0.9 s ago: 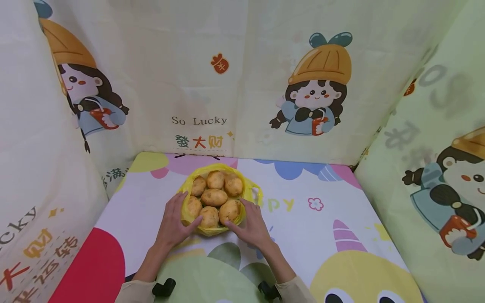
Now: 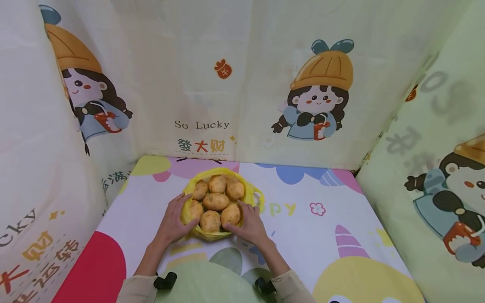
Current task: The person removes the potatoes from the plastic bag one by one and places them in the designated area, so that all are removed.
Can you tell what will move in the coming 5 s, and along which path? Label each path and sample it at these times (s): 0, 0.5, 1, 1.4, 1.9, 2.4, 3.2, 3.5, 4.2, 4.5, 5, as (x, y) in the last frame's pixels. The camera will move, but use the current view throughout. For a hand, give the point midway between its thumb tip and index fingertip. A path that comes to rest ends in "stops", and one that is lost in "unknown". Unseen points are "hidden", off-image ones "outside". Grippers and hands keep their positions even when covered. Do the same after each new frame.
yellow-brown potato: (230, 215) (229, 216) (229, 216) (230, 217) (230, 216) (234, 214) (262, 215) (268, 213) (276, 203) (275, 201) (274, 197)
right hand: (230, 214) (228, 217) (229, 215) (228, 218) (229, 216) (232, 217) (261, 218) (268, 216) (276, 206) (275, 203) (275, 199)

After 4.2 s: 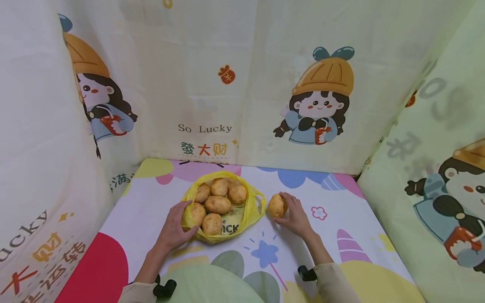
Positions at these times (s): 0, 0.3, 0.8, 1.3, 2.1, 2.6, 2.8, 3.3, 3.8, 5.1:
right hand: (278, 209) (277, 206) (276, 202) (277, 201) (270, 197) (254, 204) (248, 207) (233, 214) (219, 223) (211, 227)

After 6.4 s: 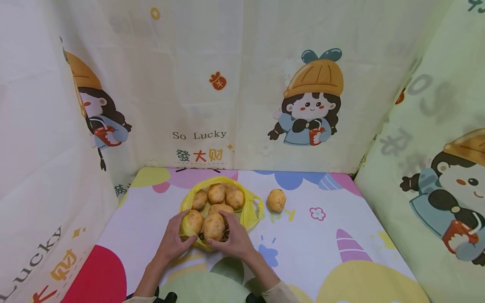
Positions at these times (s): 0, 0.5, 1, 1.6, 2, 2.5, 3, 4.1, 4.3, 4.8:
yellow-brown potato: (214, 226) (225, 224) (242, 222) (256, 220) (264, 219) (270, 218) (274, 218) (291, 212) (294, 211) (297, 207)
right hand: (212, 227) (223, 226) (242, 224) (257, 223) (264, 222) (271, 221) (275, 221) (293, 215) (296, 214) (299, 208)

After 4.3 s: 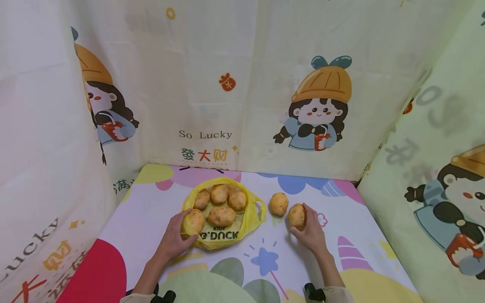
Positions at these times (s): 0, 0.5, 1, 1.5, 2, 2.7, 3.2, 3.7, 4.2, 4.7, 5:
yellow-brown potato: (297, 215) (300, 211) (300, 207) stops
right hand: (299, 218) (301, 213) (302, 208) (301, 207) (302, 209) (294, 209) (285, 208) (271, 210) (254, 213) (236, 217) (229, 218)

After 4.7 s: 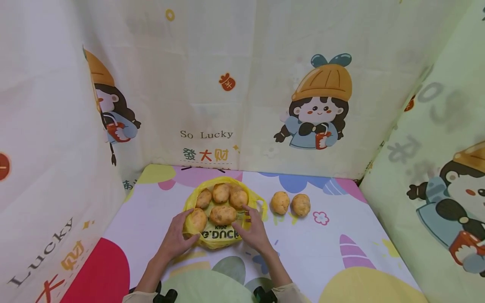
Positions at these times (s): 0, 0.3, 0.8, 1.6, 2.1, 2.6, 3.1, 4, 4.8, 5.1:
oblong yellow-brown potato: (223, 215) (223, 215) (223, 215) (221, 216) (220, 217) (221, 215) (229, 212) (250, 208) (273, 203) (282, 203)
right hand: (237, 216) (230, 217) (227, 217) (223, 218) (220, 219) (220, 218) (228, 216) (251, 211) (275, 208) (284, 208)

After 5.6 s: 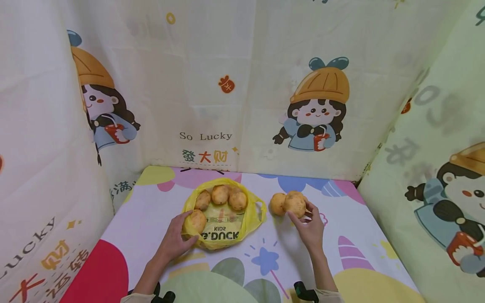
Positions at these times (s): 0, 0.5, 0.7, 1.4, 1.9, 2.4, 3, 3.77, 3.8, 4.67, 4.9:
oblong yellow-brown potato: (295, 205) (308, 206) (312, 206) (319, 209) (322, 210) stops
right hand: (298, 209) (312, 210) (316, 211) (323, 213) (326, 214) (327, 215) (326, 214) (326, 214) (326, 214) (313, 207) (305, 203)

